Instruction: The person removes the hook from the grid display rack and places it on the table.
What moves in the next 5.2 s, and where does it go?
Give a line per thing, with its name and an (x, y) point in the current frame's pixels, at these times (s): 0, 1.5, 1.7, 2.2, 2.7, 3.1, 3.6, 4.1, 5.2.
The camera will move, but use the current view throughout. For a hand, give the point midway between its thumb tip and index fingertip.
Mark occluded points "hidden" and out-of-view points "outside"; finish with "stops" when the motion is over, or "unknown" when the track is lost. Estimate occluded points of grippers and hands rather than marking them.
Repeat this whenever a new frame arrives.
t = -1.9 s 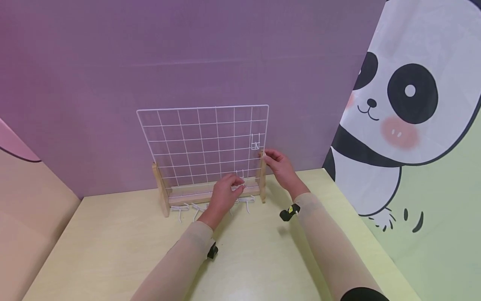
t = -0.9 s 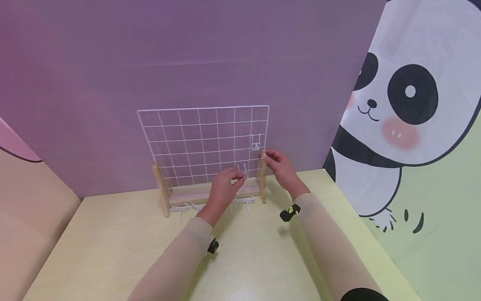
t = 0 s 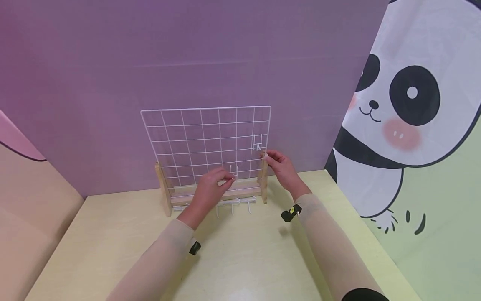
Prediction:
small white wire hook: (234, 176) (211, 187) (204, 192) (197, 197) (192, 204) (189, 208) (188, 213) (189, 217) (189, 220)
left hand: (228, 179) (200, 189) (196, 192) (188, 199) (182, 205) (179, 208) (180, 214) (179, 217) (181, 223)

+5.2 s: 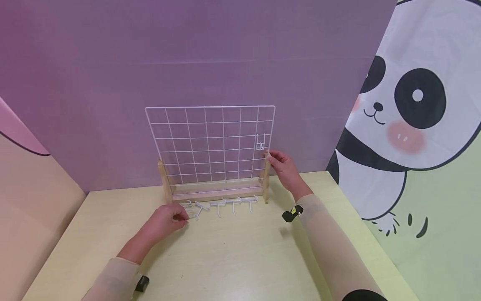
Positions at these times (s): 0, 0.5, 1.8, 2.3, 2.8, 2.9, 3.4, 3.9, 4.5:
left hand: (183, 220) (183, 221) (202, 189) (223, 169) (243, 154) (246, 153) (257, 150) (256, 150) (253, 144)

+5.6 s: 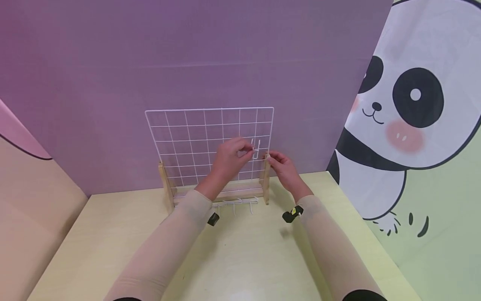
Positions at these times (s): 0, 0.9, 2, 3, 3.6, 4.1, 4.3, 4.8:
small white wire hook: (256, 149) (242, 160) (227, 172) (221, 185) (219, 194) (216, 200) (216, 203) (215, 209)
left hand: (247, 151) (234, 161) (218, 173) (213, 188) (210, 194) (208, 199) (208, 202) (206, 208)

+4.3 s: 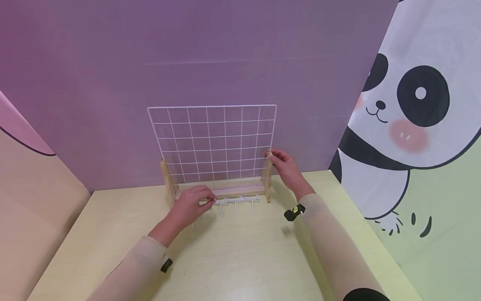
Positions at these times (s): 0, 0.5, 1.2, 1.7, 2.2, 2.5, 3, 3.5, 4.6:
small white wire hook: (217, 201) (216, 206) (216, 210) (216, 212) (215, 213) stops
left hand: (209, 199) (207, 206) (207, 210) (206, 211) (205, 212) (205, 213) (208, 216) (207, 216) (203, 211)

